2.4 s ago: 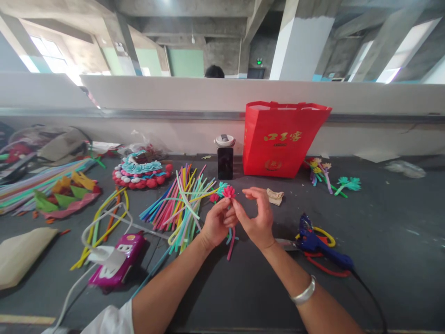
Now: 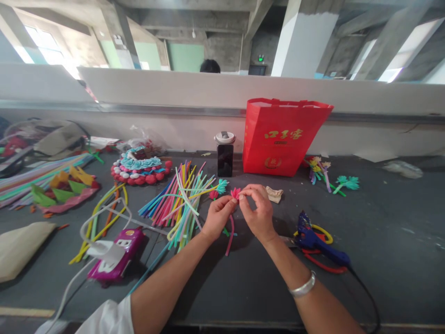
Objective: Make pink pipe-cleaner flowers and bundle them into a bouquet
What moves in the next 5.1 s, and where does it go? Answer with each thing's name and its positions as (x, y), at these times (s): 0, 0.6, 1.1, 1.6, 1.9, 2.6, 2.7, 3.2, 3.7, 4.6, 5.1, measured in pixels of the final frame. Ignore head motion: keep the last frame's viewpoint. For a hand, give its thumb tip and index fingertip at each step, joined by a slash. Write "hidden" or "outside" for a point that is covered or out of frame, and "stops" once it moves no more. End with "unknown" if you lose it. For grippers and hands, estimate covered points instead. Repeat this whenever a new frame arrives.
pink pipe-cleaner flower with pink stem: (236, 194) (236, 194) (237, 195) (236, 195) (236, 193) (230, 203) (233, 199) (249, 205) (255, 242) (276, 244) (269, 245)
pink pipe-cleaner flower with blue stem: (213, 194) (213, 194) (213, 194) (213, 194) (213, 194) (212, 193) (212, 193) (217, 200) (231, 239) (253, 247) (250, 254)
pink pipe-cleaner flower with green stem: hidden hidden hidden hidden hidden hidden (216, 196) (227, 197) (246, 232) (268, 230) (259, 232)
right hand: (243, 196)/(240, 199) (243, 195)/(240, 198) (244, 195)/(241, 199) (246, 193)/(246, 186) (241, 194)/(242, 186) (233, 211)/(233, 214) (234, 206)/(234, 210) (248, 211)/(245, 218) (251, 258)/(247, 262) (264, 256)/(260, 261) (261, 263)/(255, 264)

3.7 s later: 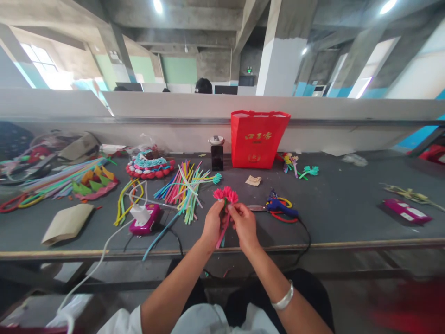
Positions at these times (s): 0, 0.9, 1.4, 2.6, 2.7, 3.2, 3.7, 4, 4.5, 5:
pink pipe-cleaner flower with pink stem: (233, 198) (245, 198) (240, 198) (228, 193) (228, 194) (222, 190) (222, 193) (224, 193) (222, 194) (224, 197)
pink pipe-cleaner flower with blue stem: (218, 195) (231, 199) (230, 201) (218, 191) (218, 193) (212, 192) (211, 192) (212, 190) (212, 190) (214, 194)
pink pipe-cleaner flower with green stem: (227, 192) (240, 190) (235, 191) (225, 186) (225, 187) (217, 183) (218, 184) (221, 183) (219, 183) (222, 185)
left hand: (227, 201)/(224, 210) (241, 207)/(236, 216) (239, 212)/(238, 217) (218, 204)/(217, 213) (219, 205)/(219, 214) (215, 203)/(215, 212) (216, 204)/(218, 212) (215, 203)/(216, 212) (216, 203)/(216, 212) (218, 205)/(219, 214)
right hand: (230, 205)/(229, 210) (238, 204)/(237, 210) (236, 206)/(233, 211) (217, 198)/(218, 201) (217, 199)/(219, 203) (217, 202)/(216, 205) (218, 205)/(217, 207) (218, 203)/(218, 205) (218, 203)/(218, 205) (216, 204)/(213, 206)

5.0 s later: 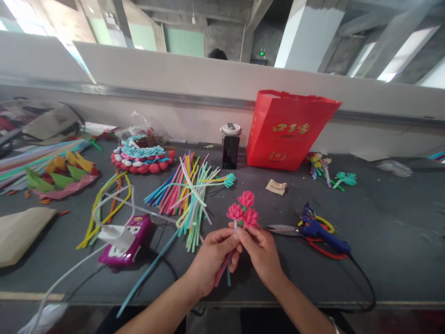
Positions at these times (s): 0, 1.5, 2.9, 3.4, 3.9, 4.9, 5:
pink pipe-cleaner flower with pink stem: (250, 218) (291, 204) (263, 218) (262, 220) (267, 219) (261, 217) (262, 220)
pink pipe-cleaner flower with blue stem: (235, 212) (276, 193) (248, 208) (247, 210) (251, 211) (244, 210) (245, 211)
pink pipe-cleaner flower with green stem: (247, 199) (295, 187) (265, 197) stops
left hand: (243, 234)/(243, 247) (253, 251)/(246, 247) (253, 249)/(254, 247) (250, 245)/(249, 254) (254, 247)/(252, 256) (249, 245)/(247, 253) (249, 245)/(247, 253)
right hand: (238, 230)/(231, 230) (272, 210)/(265, 207) (250, 225)/(243, 223) (249, 227)/(241, 224) (253, 225)/(246, 218) (245, 230)/(238, 225) (244, 231)/(237, 227)

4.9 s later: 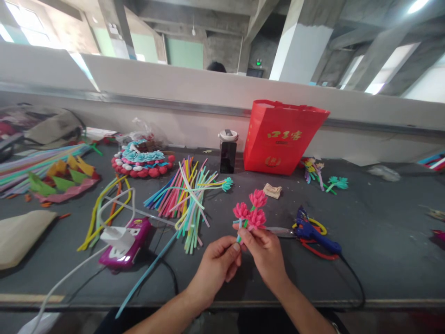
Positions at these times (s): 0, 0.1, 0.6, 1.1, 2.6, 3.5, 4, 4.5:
pink pipe-cleaner flower with pink stem: (257, 218) (257, 221) (252, 224) (254, 219) (249, 226) (250, 225) (250, 223) (232, 204)
pink pipe-cleaner flower with blue stem: (241, 212) (241, 212) (239, 214) (239, 213) (235, 219) (237, 218) (237, 216) (217, 203)
pink pipe-cleaner flower with green stem: (258, 199) (259, 200) (256, 203) (255, 200) (249, 207) (251, 206) (252, 205) (229, 186)
left hand: (244, 244)/(243, 253) (245, 244)/(243, 253) (243, 241)/(243, 251) (241, 245)/(246, 251) (244, 241)/(244, 240) (238, 236)/(239, 246) (234, 233)/(232, 244) (220, 222)/(222, 231)
right hand: (241, 231)/(234, 227) (240, 231)/(234, 228) (238, 233)/(233, 232) (238, 230)/(233, 234) (235, 234)/(233, 237) (235, 232)/(232, 235) (234, 232)/(230, 233) (220, 256)/(214, 256)

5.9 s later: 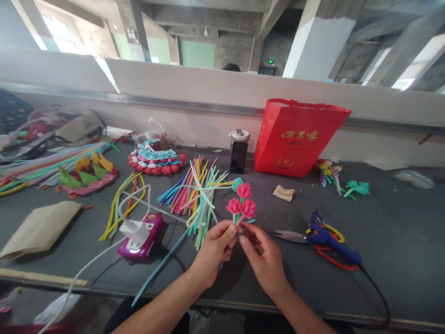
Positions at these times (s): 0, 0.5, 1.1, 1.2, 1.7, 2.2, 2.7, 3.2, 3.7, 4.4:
pink pipe-cleaner flower with pink stem: (248, 209) (267, 228) (257, 213) (260, 218) (252, 209) (254, 213) (256, 211) (246, 205) (250, 205) (275, 195)
pink pipe-cleaner flower with blue stem: (234, 206) (254, 221) (242, 207) (243, 212) (237, 204) (238, 207) (240, 206) (232, 201) (235, 201) (255, 190)
pink pipe-cleaner flower with green stem: (244, 190) (269, 209) (255, 194) (259, 202) (247, 189) (247, 190) (250, 189) (241, 187) (243, 186) (263, 171)
left hand: (238, 226)/(239, 235) (251, 238)/(249, 249) (241, 230)/(240, 239) (240, 231)/(240, 239) (236, 227)/(238, 236) (235, 229)/(236, 239) (239, 228)/(240, 237) (233, 224)/(234, 232) (236, 224)/(238, 232) (255, 213)/(257, 224)
right hand: (243, 238)/(240, 227) (247, 235)/(240, 230) (244, 242)/(240, 231) (244, 241)/(240, 230) (242, 239)/(238, 228) (239, 241)/(232, 237) (237, 242)/(231, 243) (236, 245)/(230, 249) (234, 246)/(228, 248) (222, 205)/(220, 201)

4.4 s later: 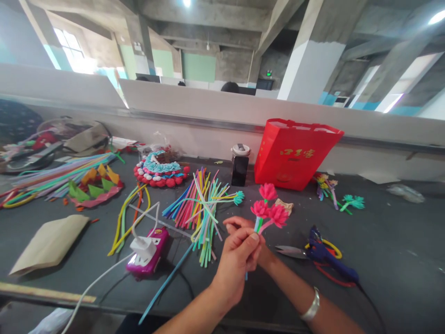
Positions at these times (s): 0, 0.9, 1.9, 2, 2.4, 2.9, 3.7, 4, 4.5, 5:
pink pipe-cleaner flower with pink stem: (279, 215) (270, 204) stops
pink pipe-cleaner flower with blue stem: (260, 210) (253, 201) stops
pink pipe-cleaner flower with green stem: (268, 192) (260, 184) stops
left hand: (261, 232)/(263, 243) (255, 226)/(258, 236) stops
right hand: (227, 220)/(225, 216) (194, 218)/(196, 221) (209, 208)/(214, 214) unknown

